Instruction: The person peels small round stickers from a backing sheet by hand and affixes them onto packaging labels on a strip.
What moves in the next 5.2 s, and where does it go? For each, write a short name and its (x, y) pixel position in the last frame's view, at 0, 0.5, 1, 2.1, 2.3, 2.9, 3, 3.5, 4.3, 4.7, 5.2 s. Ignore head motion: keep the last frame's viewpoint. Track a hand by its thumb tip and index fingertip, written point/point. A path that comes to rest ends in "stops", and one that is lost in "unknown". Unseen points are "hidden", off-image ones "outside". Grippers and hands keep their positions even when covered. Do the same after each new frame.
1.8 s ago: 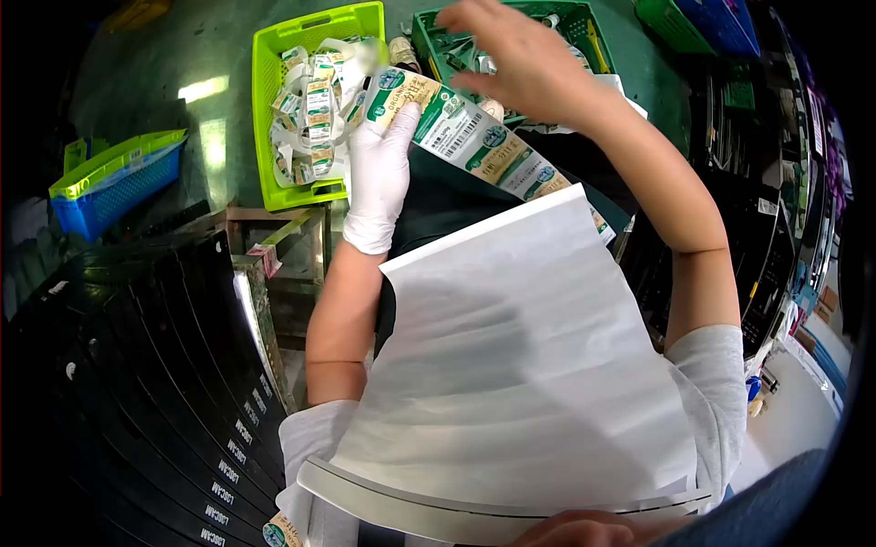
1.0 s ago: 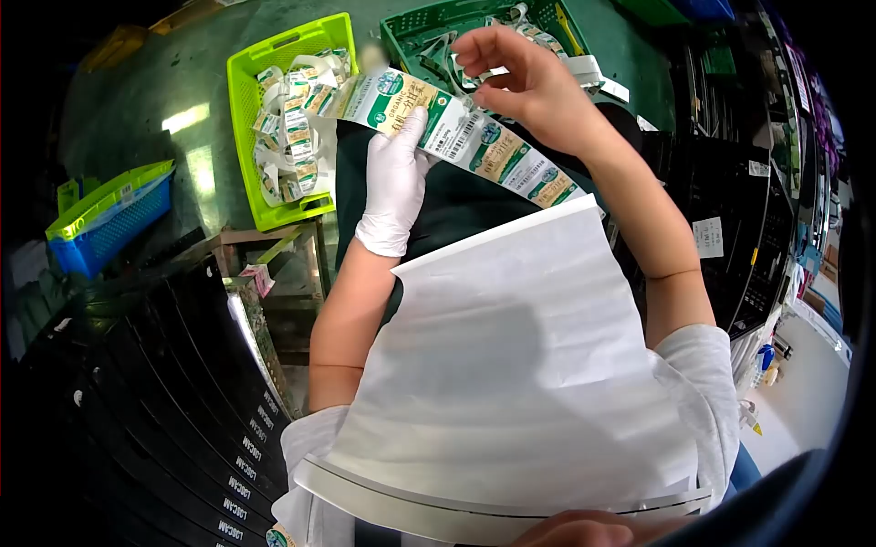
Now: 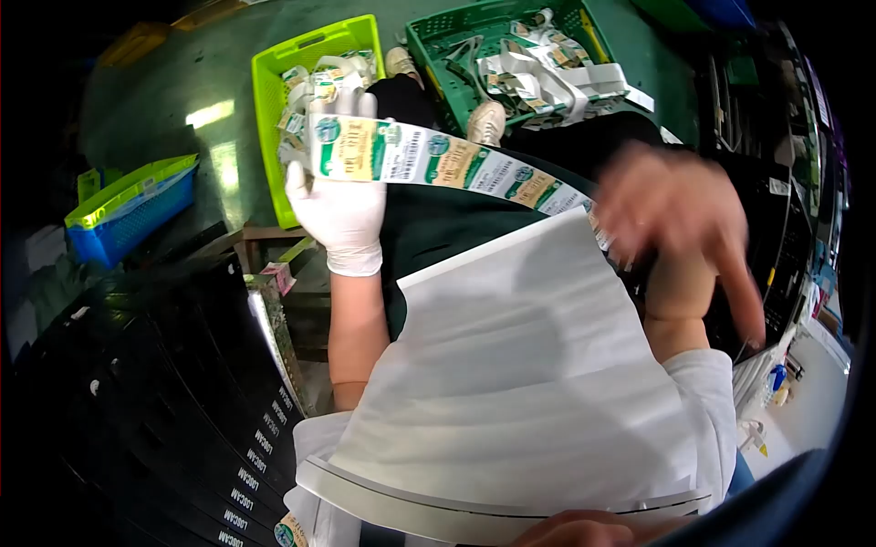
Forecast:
long strip of packaging labels: (445, 160) (354, 200) (510, 194) (561, 237) (562, 256) (624, 265) (481, 285) (472, 256) (505, 232) (499, 231) (536, 232)
empty white backing sheet: (513, 372) (491, 180) (591, 174) (698, 424) stops
sheet of round green stickers: hidden hidden hidden (645, 470) (648, 470) (440, 19) outside (407, 83) (492, 67) (480, 103) (454, 100)
left hand: (293, 158)/(324, 96) (243, 189)/(263, 120) (412, 142)/(421, 114) (443, 1)/outside (464, 11)/outside (547, 167)/(559, 126) (500, 148)/(501, 114) (292, 83)/(327, 62) (459, 126)/(444, 76) (425, 135)/(403, 81) (366, 47)/(349, 51)
right hand: (694, 289)/(619, 218) (590, 131)/(575, 124) (673, 179)/(665, 171) (663, 459)/(670, 461) (666, 469)/(669, 468) (512, 126)/(471, 140) (525, 126)/(491, 145) (571, 106)/(567, 49) (615, 134)/(612, 95) (601, 138)/(597, 120) (662, 100)/(662, 130)

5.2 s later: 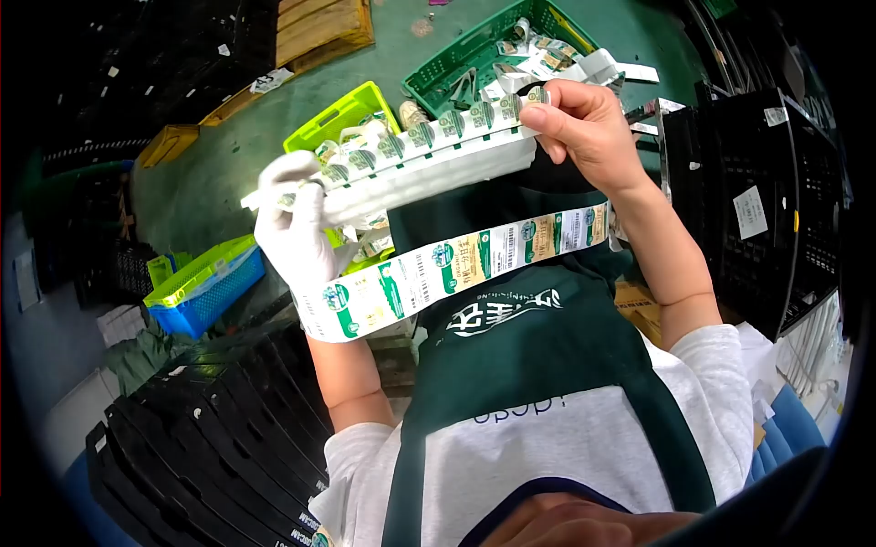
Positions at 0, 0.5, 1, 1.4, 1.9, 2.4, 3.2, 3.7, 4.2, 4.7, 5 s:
long strip of packaging labels: (465, 260) (453, 275) (446, 292) (389, 292) (378, 292) (388, 317) (377, 261) (392, 217) (437, 213) stops
sheet of round green stickers: (418, 164) (399, 214) (391, 251) (409, 239) (410, 236) (413, 246) (459, 399) stops
bunch of small round stickers: hidden hidden hidden hidden (469, 134) (532, 26) (429, 200) (438, 161) (412, 133) hidden hidden
left hand: (307, 182)/(302, 185) (283, 220)/(284, 219) (333, 226)/(330, 228) (305, 191)/(305, 193) (311, 187)/(313, 185) (295, 250)/(301, 249) (283, 139)/(277, 125) (318, 165)/(294, 134) (407, 211)/(414, 185) (400, 208)/(400, 190) (399, 208)/(399, 190)
right hand: (524, 112)/(546, 134) (468, 164)/(475, 161) (444, 193)/(482, 196) (449, 145)/(463, 148) (453, 131)/(475, 130) (543, 98)/(530, 16) (461, 252)/(444, 209) (458, 213)/(442, 175) (415, 191)/(411, 148) (431, 194)/(447, 190) (420, 198)/(452, 180)

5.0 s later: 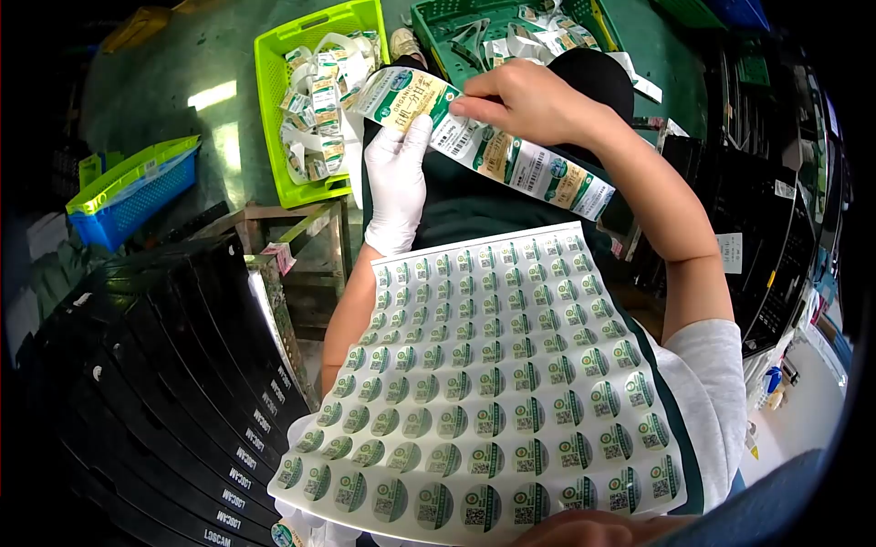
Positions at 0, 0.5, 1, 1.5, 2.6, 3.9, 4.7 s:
long strip of packaging labels: (472, 144) (464, 119) (478, 142) (467, 118) (475, 130) (493, 26) outside
left hand: (416, 120)/(419, 100) (451, 133)/(457, 110) (429, 116)/(441, 99) (438, 128)/(461, 105) (432, 116)/(443, 87) (328, 5)/outside unknown
right hand: (457, 115)/(495, 110) (414, 60)/(454, 67) (479, 115)/(494, 105) (437, 93)/(457, 81) (439, 110)/(459, 96) (624, 143)/(628, 113) (577, 146)/(568, 127)

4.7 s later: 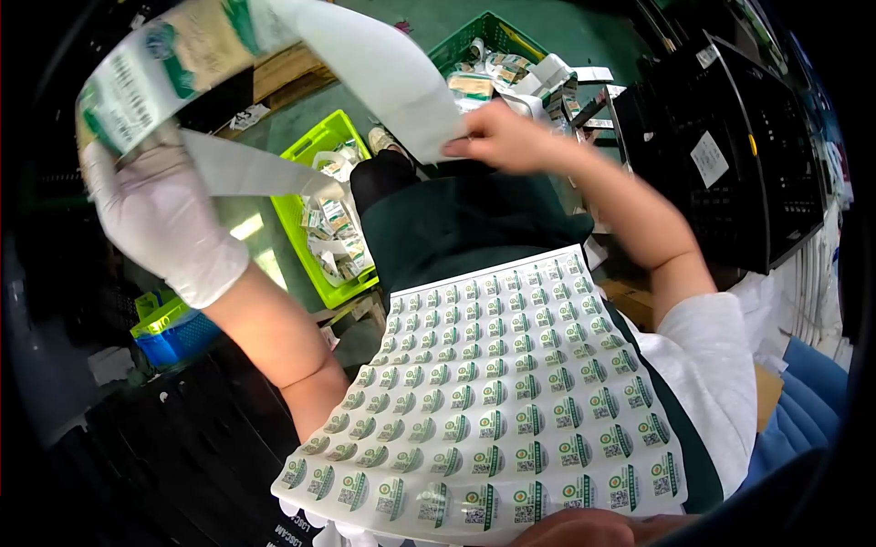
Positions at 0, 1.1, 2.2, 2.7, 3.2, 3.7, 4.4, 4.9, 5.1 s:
long strip of packaging labels: (342, 48) (283, 141) (348, 193) (381, 195) (386, 198) (381, 199) (391, 270) (405, 279) (397, 286)
sheet of round green stickers: (493, 394) (493, 394) (493, 394) (493, 394) (493, 394) (493, 394) (455, 186) (465, 201) (475, 221)
left hand: (91, 149)/(100, 105) (175, 211)/(183, 185) (216, 229)/(224, 199) (333, 200)/(335, 184) (336, 198)/(338, 178) (291, 225)/(298, 189) (339, 209)/(346, 193) (399, 185)/(397, 184) (408, 205)/(400, 205)
right hand: (449, 154)/(444, 145) (392, 167)/(387, 131) (378, 193)/(389, 174) (346, 155)/(329, 123) (361, 169)/(329, 147) (378, 159)/(355, 142) (496, 154)/(480, 137) (385, 187)/(408, 157) (386, 182)/(408, 164)

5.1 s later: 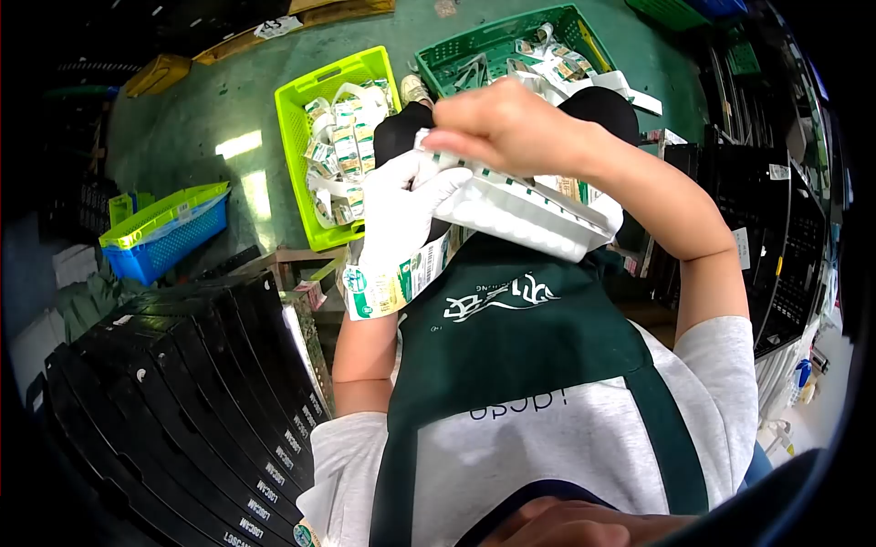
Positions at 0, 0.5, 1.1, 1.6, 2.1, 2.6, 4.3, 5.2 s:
long strip of packaging labels: (418, 271) (427, 262) (426, 281) (399, 226) (377, 281) (400, 216) outside (362, 99)
sheet of round green stickers: (506, 202) (484, 185) (501, 208) (517, 344) (498, 377) stops
bunch of small round stickers: hidden (467, 102) (564, 42) (578, 46) (521, 89) (460, 132) (555, 52) (479, 58)
left hand: (443, 178)/(432, 175) (411, 177)/(418, 164) (420, 207)/(417, 193) (432, 441)/(441, 468) (299, 187)/(322, 122) (318, 52)/(317, 35) unknown
right hand: (432, 151)/(461, 133) (509, 168)/(475, 107) (591, 83)/(572, 38) (603, 92)/(605, 22) (536, 159)/(521, 99) (477, 181)/(470, 142) (531, 75)/(543, 54) (634, 272)/(620, 256)

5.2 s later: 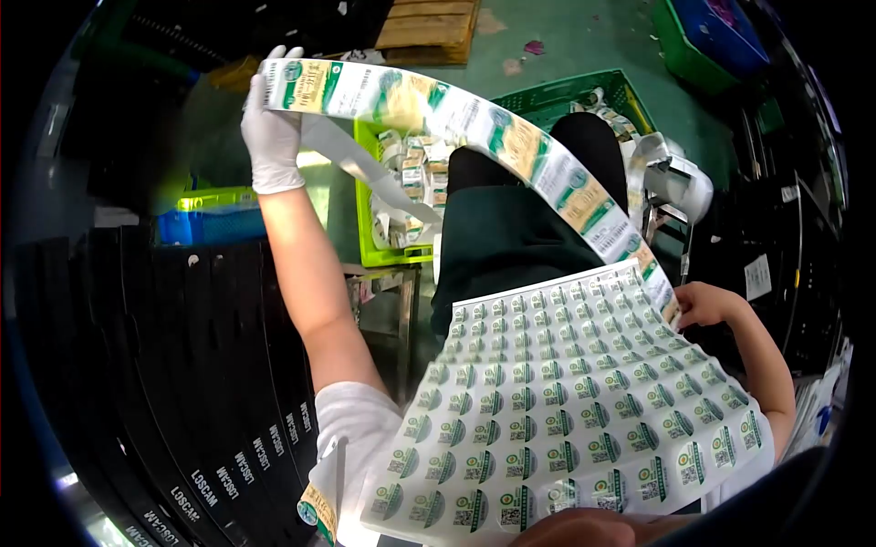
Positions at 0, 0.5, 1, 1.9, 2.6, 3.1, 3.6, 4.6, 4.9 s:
long strip of packaging labels: (472, 123) (415, 186) (515, 216) (521, 232) (532, 215) (535, 216) (530, 215) (541, 224) (542, 224)
bunch of small round stickers: (576, 107) (527, 107) (517, 142) hidden hidden hidden hidden hidden hidden
left hand: (256, 76)/(284, 50) (338, 136)/(344, 108) (472, 199)/(475, 178) (494, 226)/(498, 214) (509, 208)/(521, 198) (495, 203)/(504, 189) (495, 203)/(500, 185) (498, 190)/(507, 178) (493, 191)/(501, 174)
right hand: (680, 328)/(669, 312) (530, 163)/(530, 114) (519, 188)/(523, 159) (533, 199)/(569, 184) (513, 174)/(524, 178) (538, 177)/(544, 168) (522, 181)/(539, 157) (556, 197)/(541, 176) (541, 184)/(533, 153)

